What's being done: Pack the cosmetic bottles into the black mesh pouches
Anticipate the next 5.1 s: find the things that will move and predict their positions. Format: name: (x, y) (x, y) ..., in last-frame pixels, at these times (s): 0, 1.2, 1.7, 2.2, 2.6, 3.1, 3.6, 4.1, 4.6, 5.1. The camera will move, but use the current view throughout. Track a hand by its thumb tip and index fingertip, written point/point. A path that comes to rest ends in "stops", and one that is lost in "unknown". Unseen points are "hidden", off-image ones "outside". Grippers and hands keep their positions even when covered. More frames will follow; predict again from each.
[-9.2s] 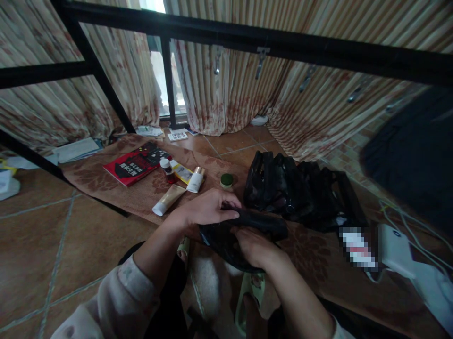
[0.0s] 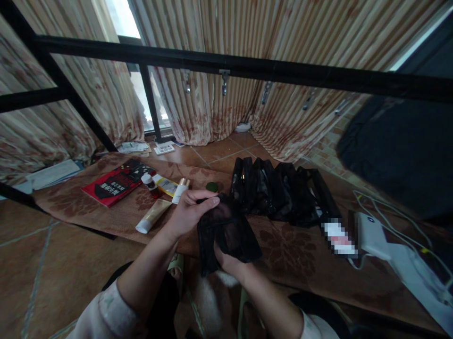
black mesh pouch: (226, 235) (216, 244) (220, 235) (230, 219) (226, 214) (204, 209) (206, 216) (207, 225) (208, 227) (209, 230)
left hand: (223, 202)/(223, 202) (218, 204)/(218, 206) (212, 196)/(220, 194) (209, 261)/(218, 205) (234, 250)/(238, 241) (200, 217)/(202, 215) (187, 212)/(187, 197) (187, 214)/(191, 218) (195, 210)/(203, 193) unknown

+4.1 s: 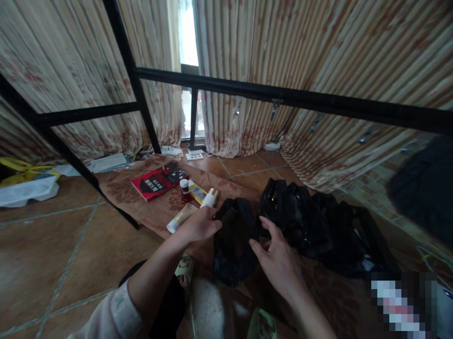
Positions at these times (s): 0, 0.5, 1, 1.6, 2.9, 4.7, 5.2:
small jar with green lid: (238, 202) (238, 202) (238, 202) (238, 202) (238, 202) hidden (233, 186)
left hand: (217, 224)/(220, 229) (225, 222)/(235, 207) unknown
right hand: (256, 239)/(258, 218) (255, 239)/(250, 230) (254, 236)/(250, 237) (251, 231)/(248, 242) (254, 231)/(257, 250) (262, 240)/(252, 237) (258, 238)/(249, 238)

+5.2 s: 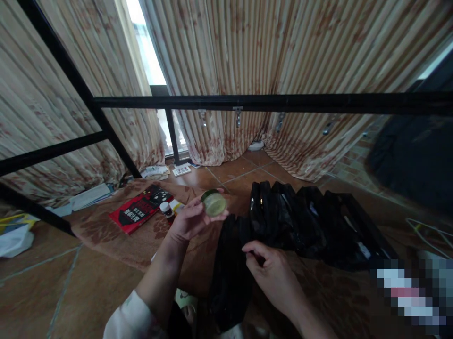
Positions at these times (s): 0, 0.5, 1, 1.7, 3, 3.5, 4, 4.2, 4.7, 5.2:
black mesh pouch: (231, 271) (227, 285) (227, 285) (228, 285) (223, 272) (225, 274) (226, 272) (226, 274) (228, 271) (228, 265)
small jar with green lid: (214, 202) (228, 234) (227, 226) (233, 226) (222, 243) hidden hidden hidden hidden hidden
left hand: (208, 205)/(223, 195) (218, 250)/(234, 214) (216, 222)/(239, 215) (239, 241)/(240, 212) (216, 257)/(223, 245) (225, 245)/(233, 237) (230, 237)/(238, 231) (226, 229)/(233, 223) (228, 245)/(220, 215) (218, 243)/(220, 212)
right hand: (249, 254)/(240, 255) (246, 253)/(239, 254) (244, 254)/(239, 254) (245, 255)/(239, 254) (248, 254)/(239, 255) (249, 254)/(241, 256) (247, 254)/(241, 252) (243, 253)/(241, 251) (243, 251)/(244, 230) (248, 248)/(245, 242)

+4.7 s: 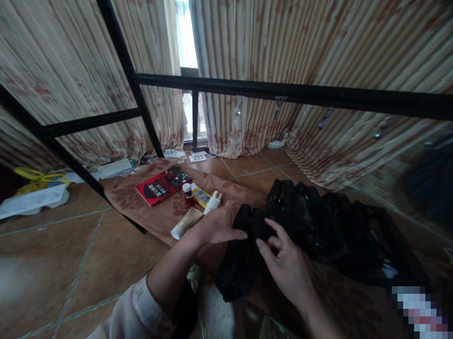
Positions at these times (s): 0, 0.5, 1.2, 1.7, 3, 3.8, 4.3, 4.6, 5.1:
black mesh pouch: (242, 254) (241, 250) (241, 251) (240, 248) (244, 243) (242, 241) (241, 243) stops
left hand: (245, 232)/(239, 204) (235, 229)/(239, 200) (223, 207)/(220, 200) (208, 210)/(205, 205) (234, 209)/(230, 201) (230, 240)/(246, 215) unknown
right hand: (261, 240)/(263, 221) (265, 238)/(260, 233) (270, 237)/(261, 238) (269, 236)/(260, 237) (262, 233)/(254, 242) (240, 272)/(235, 260) (237, 285)/(244, 289) (239, 285)/(242, 283) (253, 272)/(242, 262)

